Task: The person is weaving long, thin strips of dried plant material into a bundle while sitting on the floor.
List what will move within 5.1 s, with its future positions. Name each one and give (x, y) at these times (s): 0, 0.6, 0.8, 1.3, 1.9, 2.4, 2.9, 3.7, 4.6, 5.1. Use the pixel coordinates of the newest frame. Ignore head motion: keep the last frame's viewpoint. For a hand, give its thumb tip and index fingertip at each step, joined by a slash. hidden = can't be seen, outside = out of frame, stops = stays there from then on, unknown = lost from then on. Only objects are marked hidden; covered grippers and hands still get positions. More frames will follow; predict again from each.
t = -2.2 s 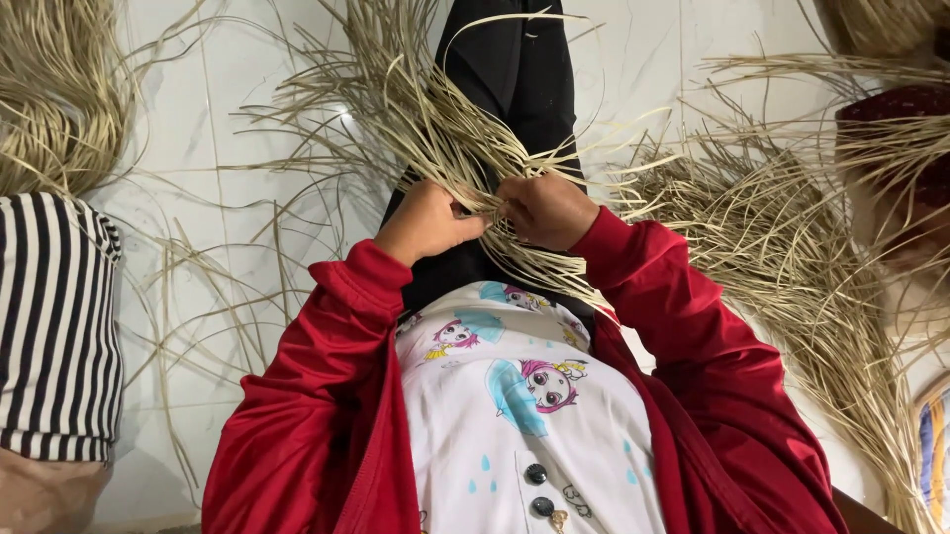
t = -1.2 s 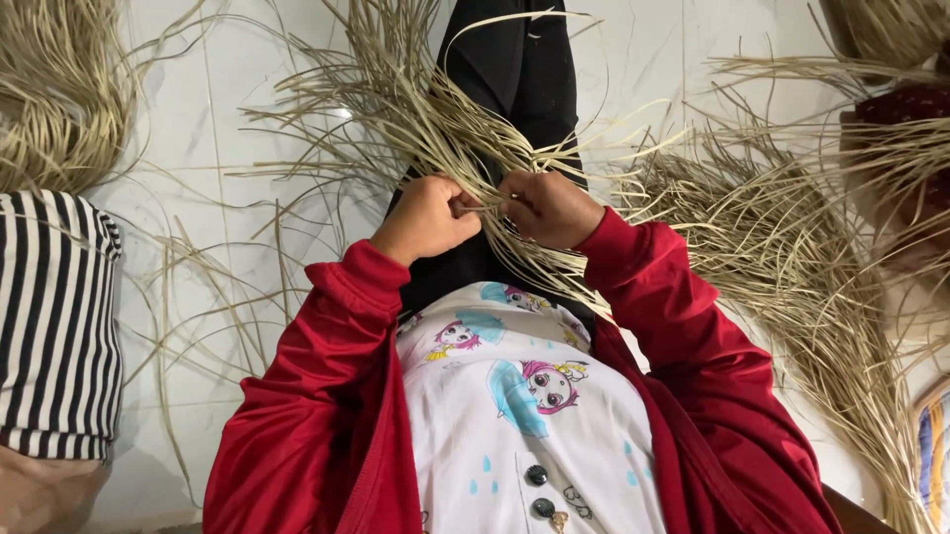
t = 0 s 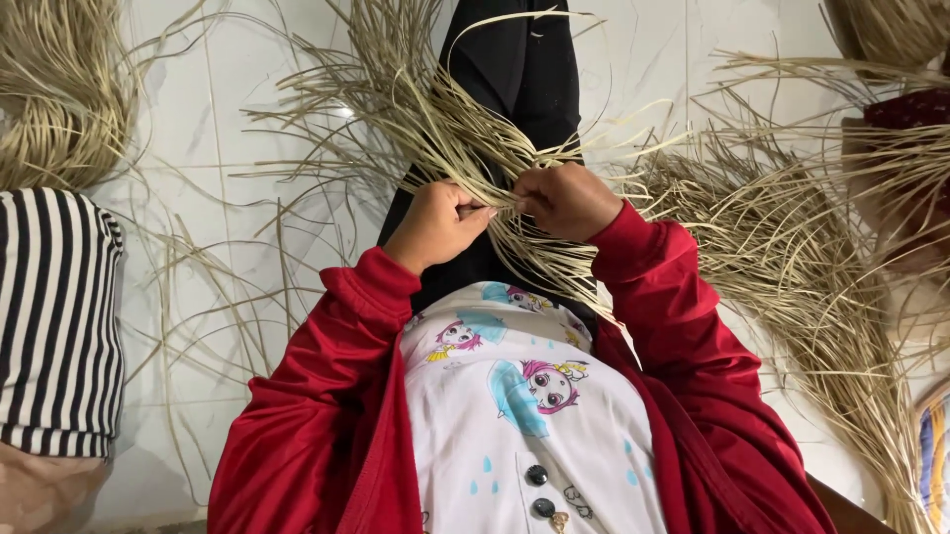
left hand: (493, 216)/(467, 235) (495, 212)/(476, 222) (498, 207)/(483, 202) (488, 199)/(480, 204) (484, 198)/(484, 198) (493, 202)/(488, 203) stops
right hand: (517, 208)/(518, 208) (512, 206)/(512, 210) (508, 203)/(508, 193) (492, 201)/(492, 198) (498, 229)/(485, 224) (503, 228)/(504, 229) (507, 224)/(509, 219) (511, 224)/(502, 227) (505, 186)/(500, 183) (497, 229)/(495, 222)

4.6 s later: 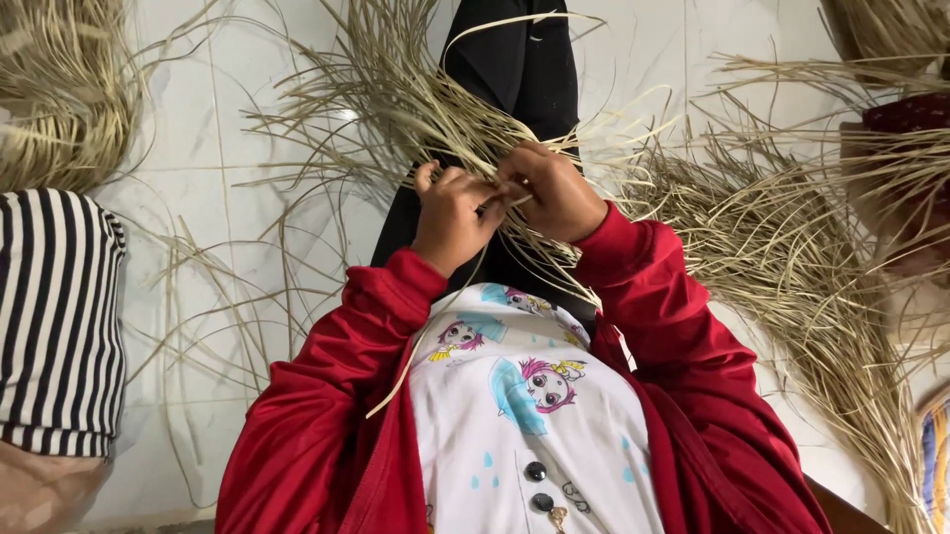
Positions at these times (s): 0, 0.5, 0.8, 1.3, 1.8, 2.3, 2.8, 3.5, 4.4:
right hand: (509, 186)/(504, 183) (501, 229)/(499, 222) (509, 227)/(495, 219) (513, 221)/(508, 212) (508, 214)/(503, 225) (509, 198)/(501, 194) (503, 180)/(507, 158) (512, 187)/(504, 181) (499, 206)/(495, 209)

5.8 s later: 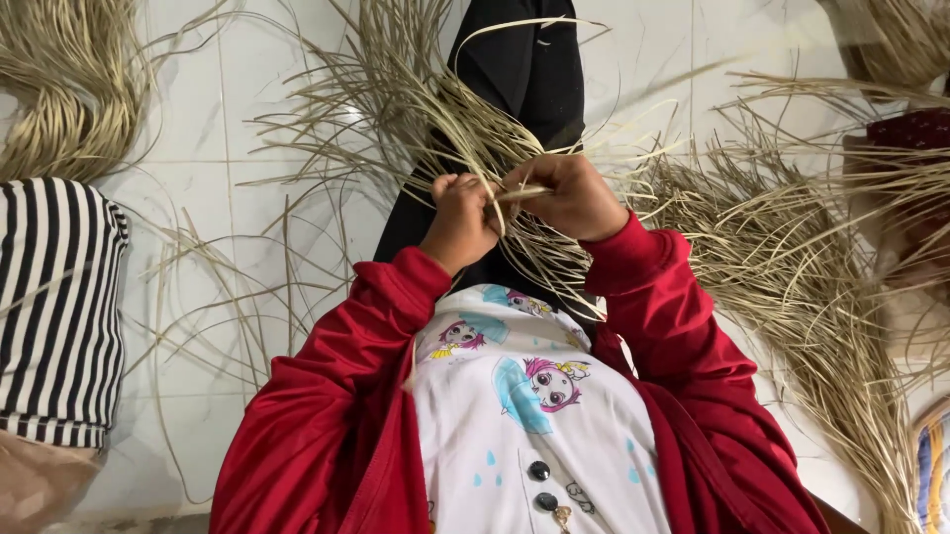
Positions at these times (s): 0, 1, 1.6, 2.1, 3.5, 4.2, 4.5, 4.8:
left hand: (502, 210)/(495, 208) (494, 220)/(500, 205) (504, 210)/(505, 196) (498, 198)/(496, 195) (511, 210)/(502, 203) (506, 208)/(508, 200) (506, 208)/(506, 202) (504, 197)/(504, 190)
right hand: (517, 197)/(505, 187) (497, 193)/(503, 190) (511, 201)/(505, 186) (532, 211)/(521, 213) (509, 202)/(513, 189) (514, 193)/(513, 188) (527, 192)/(513, 183) (523, 217)/(513, 217)

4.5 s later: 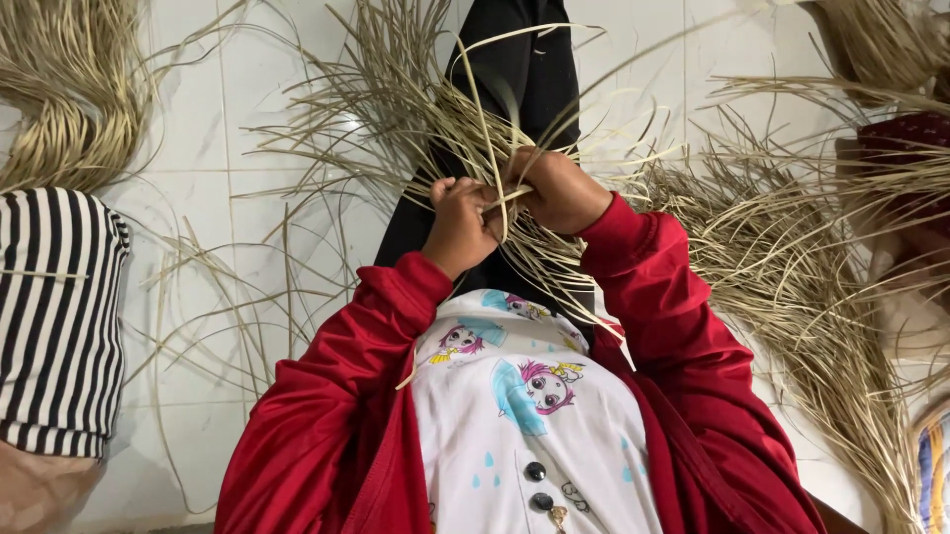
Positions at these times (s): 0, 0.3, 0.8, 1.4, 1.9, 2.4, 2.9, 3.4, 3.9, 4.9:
left hand: (502, 214)/(502, 207) (500, 203)/(500, 195) (505, 194)/(497, 199) (505, 196)/(496, 195) (510, 215)/(503, 201) (512, 214)/(501, 212) (504, 217)/(499, 209) (510, 213)/(503, 213) (503, 211)/(503, 204) (505, 192)/(503, 201)
right hand: (523, 197)/(509, 188) (519, 222)/(509, 222) (504, 225)/(497, 221) (512, 226)/(506, 228) (524, 207)/(511, 186) (522, 194)/(513, 177) (527, 202)/(516, 184) (515, 187)/(510, 182) (497, 190)/(502, 188) (503, 232)/(499, 229)

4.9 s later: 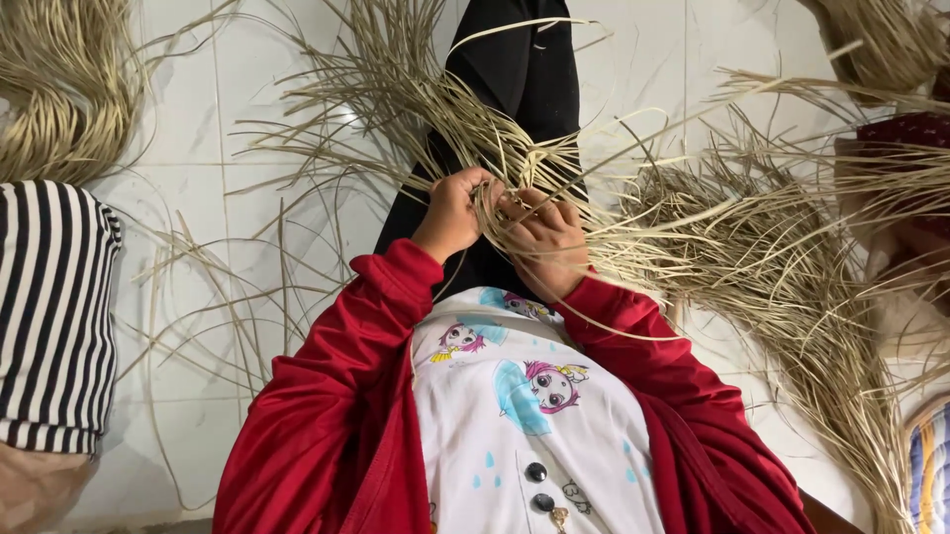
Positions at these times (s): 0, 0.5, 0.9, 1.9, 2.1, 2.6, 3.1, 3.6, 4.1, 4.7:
left hand: (504, 186)/(502, 196) (502, 185)/(502, 189) (500, 199)/(495, 189) (504, 185)/(499, 189) (504, 183)/(501, 190) (508, 186)/(496, 191) (500, 189)/(498, 191) (509, 201)/(506, 190) (507, 199)/(501, 198) (504, 205)/(495, 195)
right hand: (502, 228)/(498, 224) (508, 218)/(512, 216) (514, 196)/(524, 206) (510, 234)/(506, 224) (500, 229)/(500, 225) (521, 205)/(525, 205) (501, 216)/(506, 222) (516, 200)/(513, 195) (500, 191)/(517, 180) (502, 181)/(517, 169)

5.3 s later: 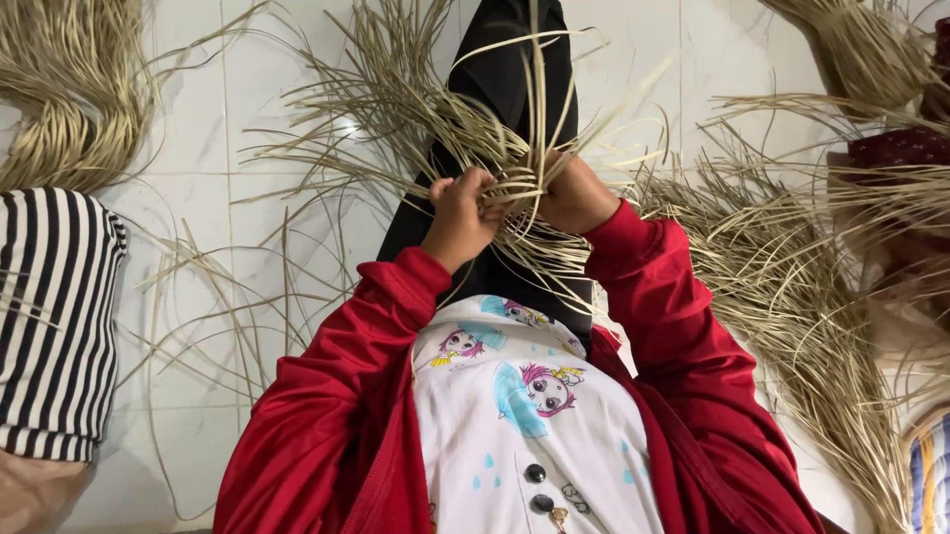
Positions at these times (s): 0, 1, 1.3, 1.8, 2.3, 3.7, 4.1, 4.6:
left hand: (499, 211)/(491, 184) (504, 201)/(500, 198) (502, 204)/(502, 195) (513, 213)/(503, 205) (510, 204)/(507, 191) (512, 209)/(510, 196) (516, 203)/(506, 199) (515, 195)/(505, 195)
right hand: (518, 201)/(512, 191) (512, 234)/(507, 218) (524, 219)/(520, 216) (526, 194)/(529, 181) (534, 232)/(525, 221) (541, 253)/(542, 247) (528, 203)/(540, 224) (891, 423)/(892, 313)

